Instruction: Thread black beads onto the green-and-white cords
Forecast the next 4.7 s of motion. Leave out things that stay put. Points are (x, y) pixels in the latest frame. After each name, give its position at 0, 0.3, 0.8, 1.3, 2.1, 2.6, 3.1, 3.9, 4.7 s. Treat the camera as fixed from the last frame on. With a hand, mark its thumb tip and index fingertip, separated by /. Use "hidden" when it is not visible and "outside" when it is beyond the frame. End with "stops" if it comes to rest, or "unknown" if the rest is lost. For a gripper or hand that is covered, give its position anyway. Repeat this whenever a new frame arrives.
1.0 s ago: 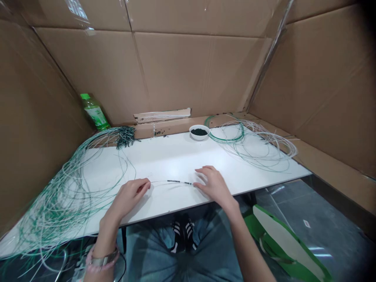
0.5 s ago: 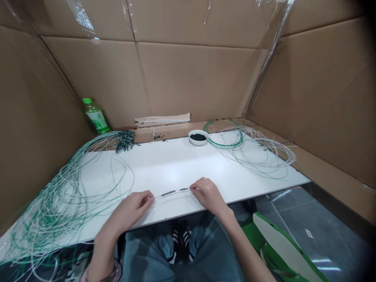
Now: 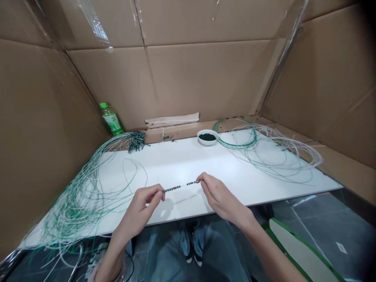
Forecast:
green-and-white cord pair with black beads: (176, 187) (173, 188) (177, 189) (179, 190) (181, 181) (181, 196) (175, 198) (173, 201) (180, 196)
left hand: (163, 190)/(161, 203) (153, 190)/(145, 207) (163, 195)/(148, 210) (169, 193)/(172, 202) (183, 180)/(185, 191) (164, 197)/(164, 209) (162, 198)/(159, 211) (160, 202)/(156, 215) (157, 203)/(154, 216)
right hand: (203, 183)/(198, 186) (198, 182)/(208, 192) (197, 186)/(214, 195) (190, 188)/(190, 194) (181, 181)/(181, 181) (197, 183)/(196, 186) (181, 194)/(181, 197) (178, 200)/(178, 201) (193, 193)/(187, 182)

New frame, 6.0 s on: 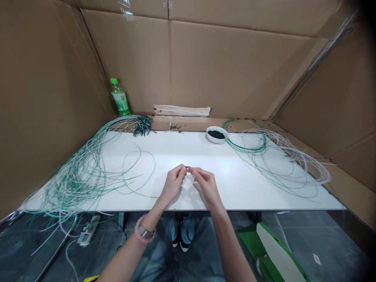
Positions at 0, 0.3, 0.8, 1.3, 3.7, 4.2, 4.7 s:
green-and-white cord pair with black beads: (187, 168) (188, 171) (188, 169) (185, 175) (113, 26) (95, 243) (85, 141)
left hand: (187, 168)/(184, 177) (188, 171)/(183, 181) (188, 171)/(187, 181) (183, 165)/(189, 180) outside (59, 239)/(49, 261) (52, 188)/(62, 185)

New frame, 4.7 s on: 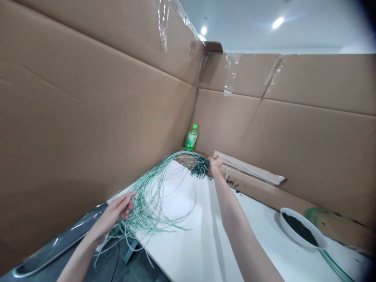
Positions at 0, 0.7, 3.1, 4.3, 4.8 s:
left hand: (131, 197)/(135, 196) (185, 179)/(184, 172) unknown
right hand: (210, 151)/(213, 150) (251, 202)/(250, 204) outside outside unknown

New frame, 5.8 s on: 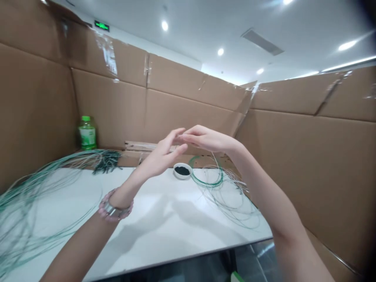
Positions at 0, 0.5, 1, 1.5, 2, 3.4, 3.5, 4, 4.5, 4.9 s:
unbeaded green-and-white cord pair: (214, 155) (152, 145) (149, 142) (133, 193) (130, 205) (152, 215) (153, 222) (153, 226) (160, 206) (144, 225)
left hand: (183, 144)/(183, 137) (127, 163)/(119, 172) (122, 163)/(118, 164) (121, 157)/(119, 159) (116, 159)/(115, 161) (102, 188)/(94, 194) (132, 190)/(135, 184) (171, 190)/(171, 199) (162, 174)/(165, 181) (159, 177)/(161, 186)
right hand: (182, 136)/(197, 145) (176, 134)/(188, 141) (177, 145)/(180, 148) (132, 206)/(138, 208) (153, 216)/(155, 215) (186, 184)/(185, 198) (178, 189)/(177, 205) (164, 200)/(159, 218) (156, 216)/(146, 237) (160, 216)/(158, 212)

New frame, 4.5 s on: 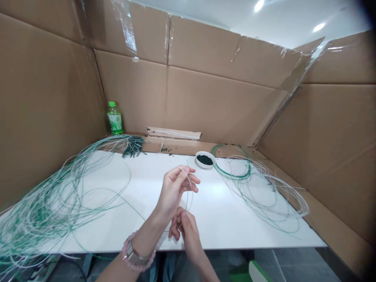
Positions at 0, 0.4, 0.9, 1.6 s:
unbeaded green-and-white cord pair: (188, 200) (174, 221) (194, 193) (190, 195)
left hand: (191, 167)/(193, 174) (188, 170)/(189, 180) (195, 190)/(194, 202) (191, 197)/(189, 212)
right hand: (183, 208)/(173, 226) (188, 209)/(185, 204) (196, 198)/(194, 204) (192, 195)/(185, 194)

